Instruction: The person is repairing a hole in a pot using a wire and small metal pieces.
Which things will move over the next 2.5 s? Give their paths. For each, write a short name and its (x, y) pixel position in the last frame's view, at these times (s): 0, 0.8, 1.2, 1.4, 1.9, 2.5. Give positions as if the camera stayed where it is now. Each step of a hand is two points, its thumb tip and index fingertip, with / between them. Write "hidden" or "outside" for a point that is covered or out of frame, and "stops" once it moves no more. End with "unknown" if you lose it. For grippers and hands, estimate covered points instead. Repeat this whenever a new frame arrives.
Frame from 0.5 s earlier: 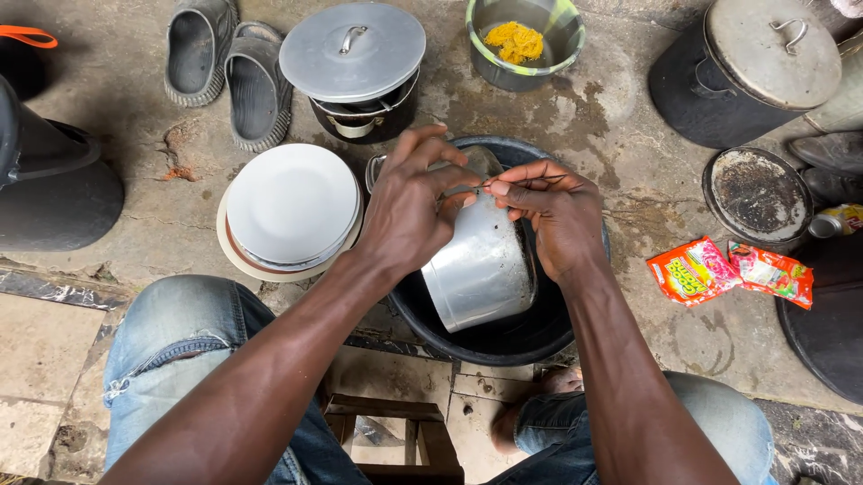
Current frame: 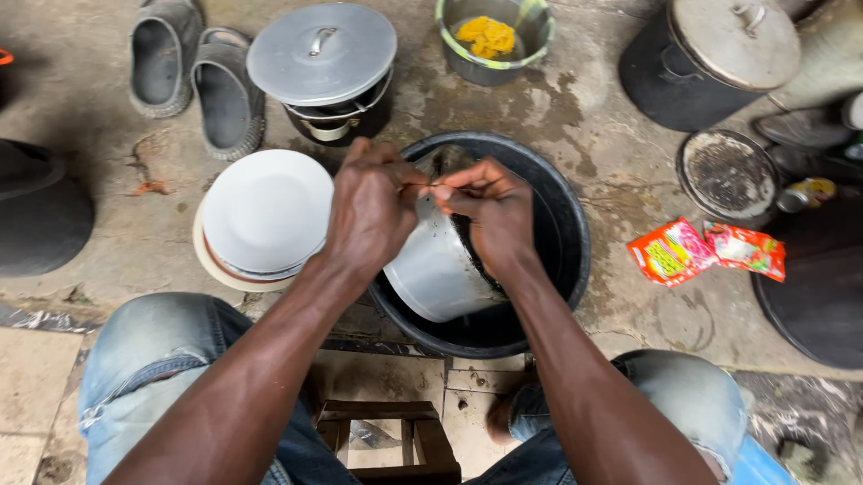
left hand: (407, 189)/(425, 176) (500, 259)/(509, 237) (457, 213)/(467, 203) (363, 169)/(365, 161) (347, 222)/(361, 221) (406, 209)/(407, 208)

